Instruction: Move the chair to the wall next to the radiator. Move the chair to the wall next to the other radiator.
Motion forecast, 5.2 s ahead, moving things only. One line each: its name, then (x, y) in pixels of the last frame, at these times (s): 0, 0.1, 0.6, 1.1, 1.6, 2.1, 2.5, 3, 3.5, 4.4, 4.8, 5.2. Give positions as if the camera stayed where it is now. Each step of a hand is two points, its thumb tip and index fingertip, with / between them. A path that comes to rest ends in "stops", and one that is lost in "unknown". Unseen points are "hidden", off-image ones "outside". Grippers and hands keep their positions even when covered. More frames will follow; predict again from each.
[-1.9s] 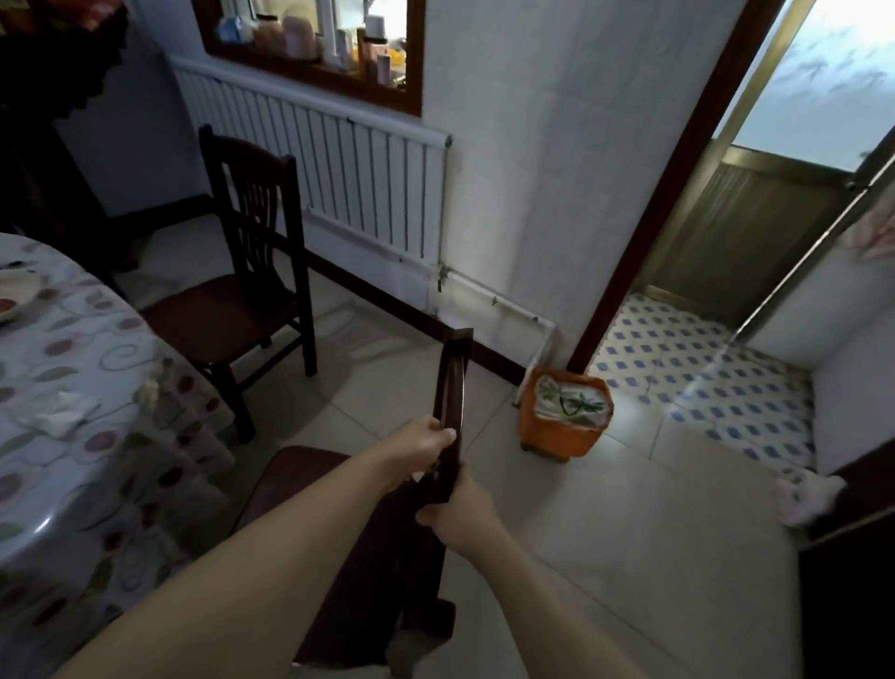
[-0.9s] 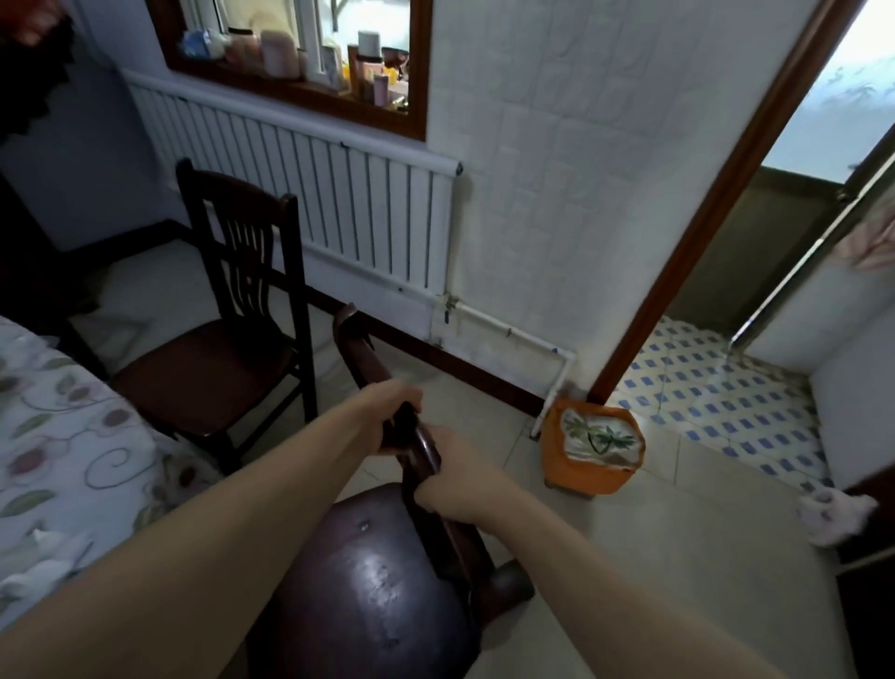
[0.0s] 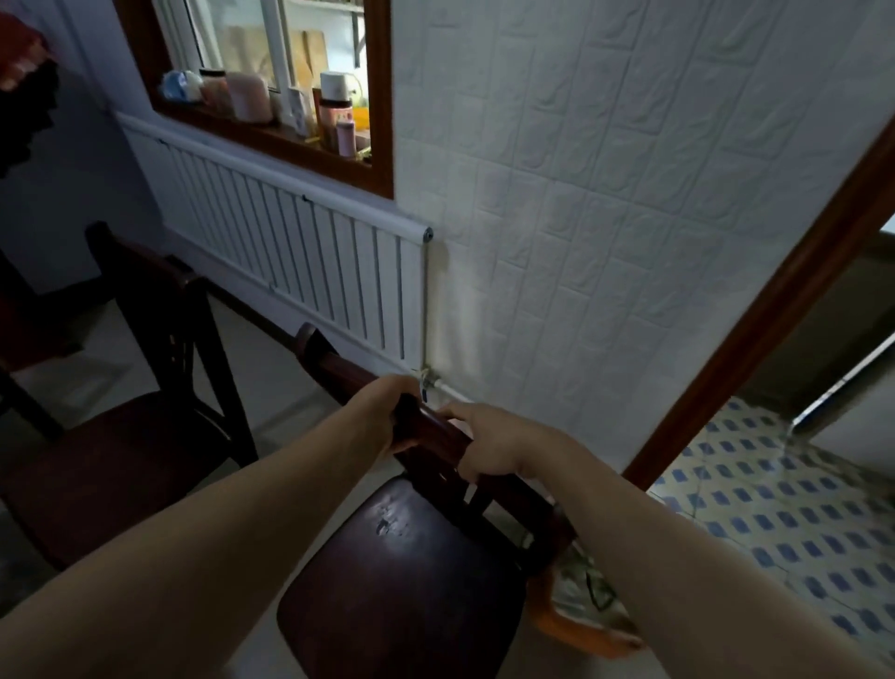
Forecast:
dark wooden chair: (427, 525) (434, 497) (469, 416) (506, 395) (509, 400) (504, 402) (494, 326) stops
dark wooden chair: (140, 420) (140, 420) (140, 420) (140, 420) (140, 420) (140, 420) (140, 420) (140, 420) (140, 420) (195, 394) (207, 403) (211, 377)
left hand: (425, 399)/(414, 407) (436, 377)/(429, 385) (490, 320)/(483, 332) (528, 297)/(514, 312) (531, 291)/(518, 309) (521, 289)/(511, 305) (457, 287)/(435, 306) (271, 300)/(257, 316) (101, 309)/(95, 330) (144, 246)/(136, 270) (157, 255)/(153, 275) (144, 238)/(143, 240)
right hand: (470, 475)/(432, 426) (480, 442)/(443, 398) (513, 358)/(501, 338) (554, 323)/(548, 317) (557, 319)/(552, 315) (536, 325)/(549, 291) (480, 311)/(487, 278) (309, 333)/(323, 296) (146, 337)/(157, 287) (153, 275)/(168, 263) (156, 285)/(168, 287) (147, 266)/(152, 266)

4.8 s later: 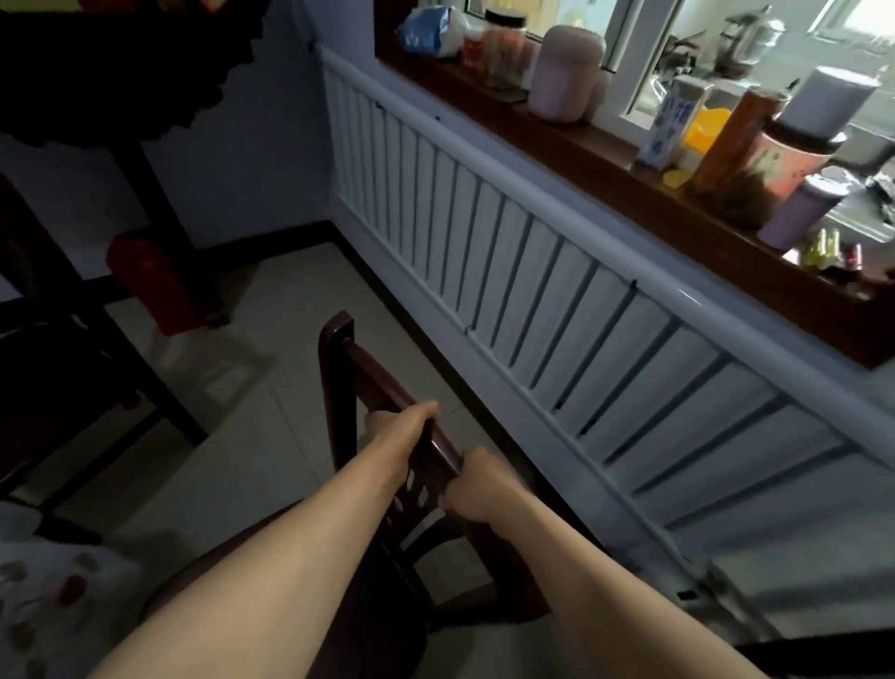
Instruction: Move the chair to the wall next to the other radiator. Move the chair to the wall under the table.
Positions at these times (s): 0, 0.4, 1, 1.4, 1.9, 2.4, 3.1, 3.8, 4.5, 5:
dark wooden chair: (399, 539) (418, 528) (561, 493) (604, 473) (591, 468) (578, 480) (537, 466) (537, 466) hidden hidden
left hand: (437, 408)/(408, 416) (444, 410)/(441, 411) (653, 375)/(642, 382) (703, 338)/(660, 350) (695, 328)/(658, 337) (700, 340)/(666, 351) (555, 338)/(507, 333) (47, 419)/(16, 413) outside outside
right hand: (441, 494)/(447, 478) (462, 504)/(463, 492) (688, 466)/(661, 442) (725, 398)/(727, 384) (716, 371)/(726, 360) (710, 402)/(725, 374) (581, 384)/(589, 333) (164, 427)/(169, 353) outside outside

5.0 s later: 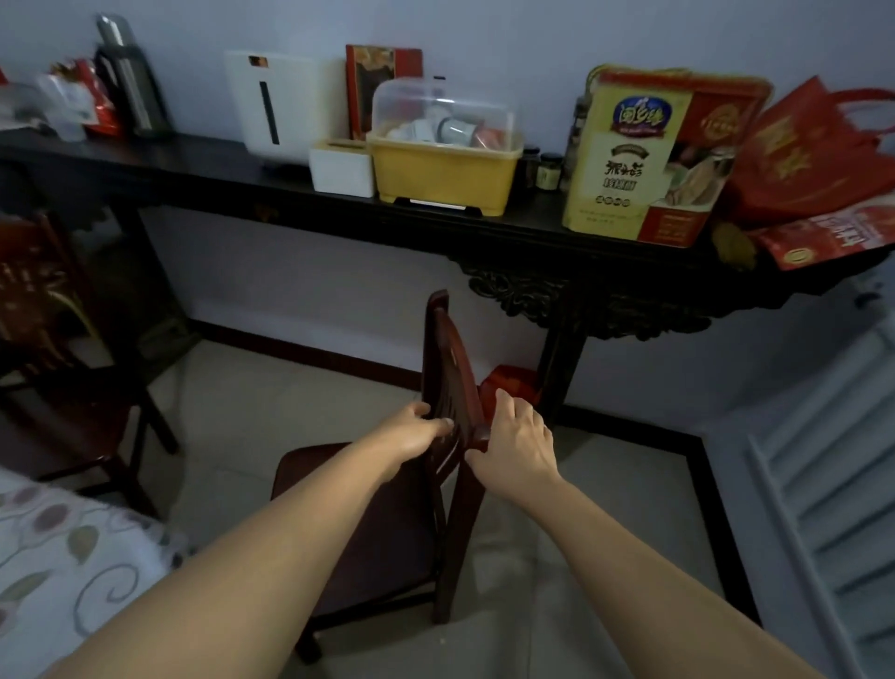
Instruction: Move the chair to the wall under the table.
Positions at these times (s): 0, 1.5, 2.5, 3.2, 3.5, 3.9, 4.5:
dark wooden chair: (413, 497) (506, 491) outside outside outside (796, 661) (796, 661)
left hand: (450, 416)/(430, 403) (555, 369)/(549, 370) outside outside outside outside (573, 364)/(549, 347)
right hand: (468, 449)/(499, 390) (540, 409)/(540, 404) outside outside outside outside (605, 404)/(632, 364)

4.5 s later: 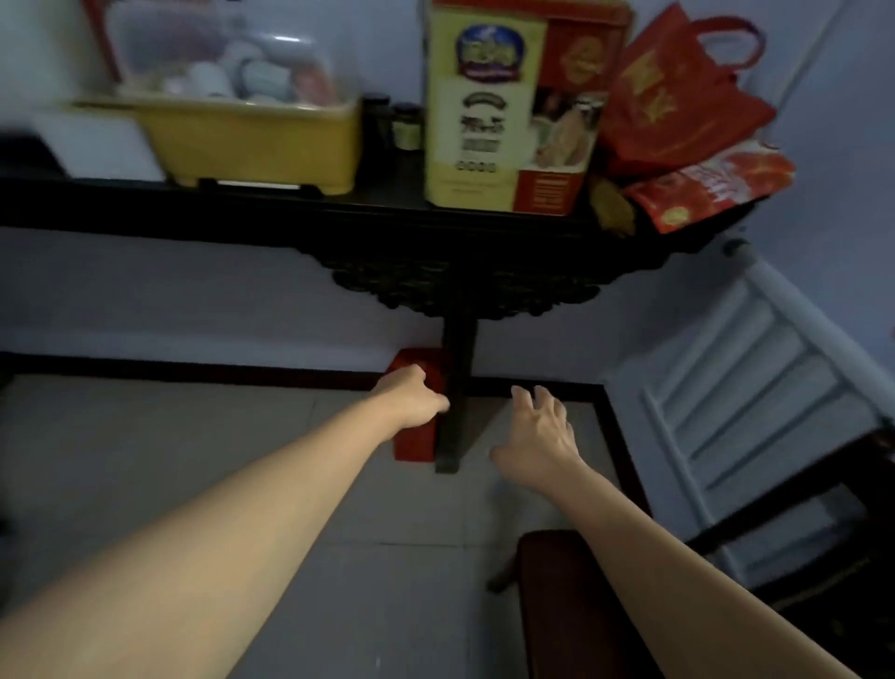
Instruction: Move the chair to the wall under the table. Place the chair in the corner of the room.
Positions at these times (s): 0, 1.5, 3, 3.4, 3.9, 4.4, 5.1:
left hand: (447, 398)/(421, 372) outside outside outside outside outside outside
right hand: (489, 446)/(517, 383) outside outside outside outside outside outside

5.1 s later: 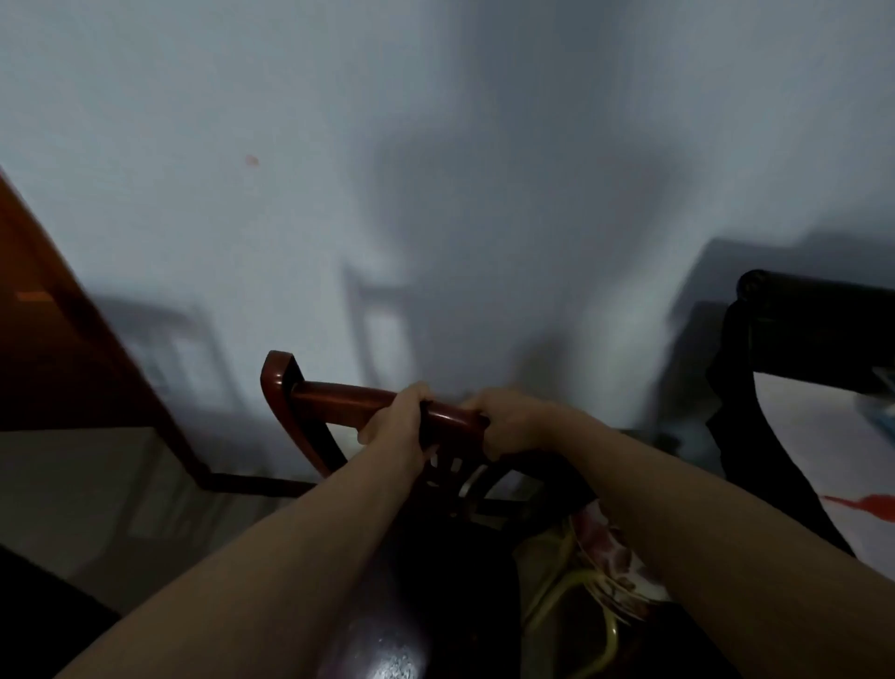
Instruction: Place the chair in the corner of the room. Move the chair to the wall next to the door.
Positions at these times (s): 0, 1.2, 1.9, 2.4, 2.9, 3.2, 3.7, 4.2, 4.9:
dark wooden chair: (441, 532) (473, 421) (461, 422) (465, 427) (454, 430) (400, 366) stops
dark wooden chair with a seat sticker: (35, 616) (35, 616) (35, 616) (35, 616) (35, 616) (35, 616) (35, 616) (35, 616) outside
left hand: (437, 397)/(421, 411) (480, 316)/(467, 337) (466, 311)/(457, 332) (475, 315)/(460, 340) (451, 320)/(424, 342) (403, 334)/(381, 343) (208, 344)/(185, 358) outside outside
right hand: (492, 451)/(454, 431) (513, 348)/(501, 341) (494, 345)/(487, 324) (501, 353)/(496, 333) (476, 363)/(476, 317) (427, 356)/(425, 310) (264, 361)/(266, 308) outside outside

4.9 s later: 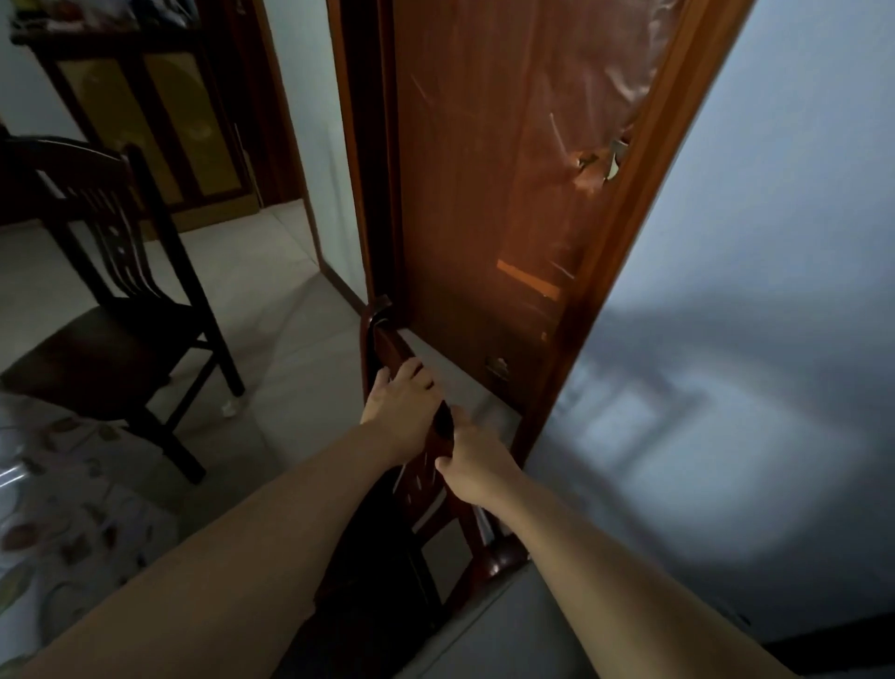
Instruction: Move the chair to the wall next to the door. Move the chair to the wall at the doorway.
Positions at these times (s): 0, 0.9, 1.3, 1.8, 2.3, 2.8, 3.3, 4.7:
dark wooden chair with a seat sticker: (406, 525) (425, 514) (553, 534) (645, 523) (651, 487) (650, 479) (648, 497) hidden
left hand: (420, 421)/(442, 379) (449, 396)/(460, 396) (591, 424)/(608, 406) (676, 395)/(691, 386) (697, 371)/(724, 366) (692, 362)/(699, 366) (641, 403)/(679, 353) (116, 231)/(92, 204)
right hand: (439, 455)/(445, 412) (482, 475)/(482, 463) (666, 490)/(662, 478) (750, 453)/(743, 439) (766, 419)/(766, 407) (734, 430)/(771, 406) (686, 428)/(722, 380) (154, 229)/(181, 187)

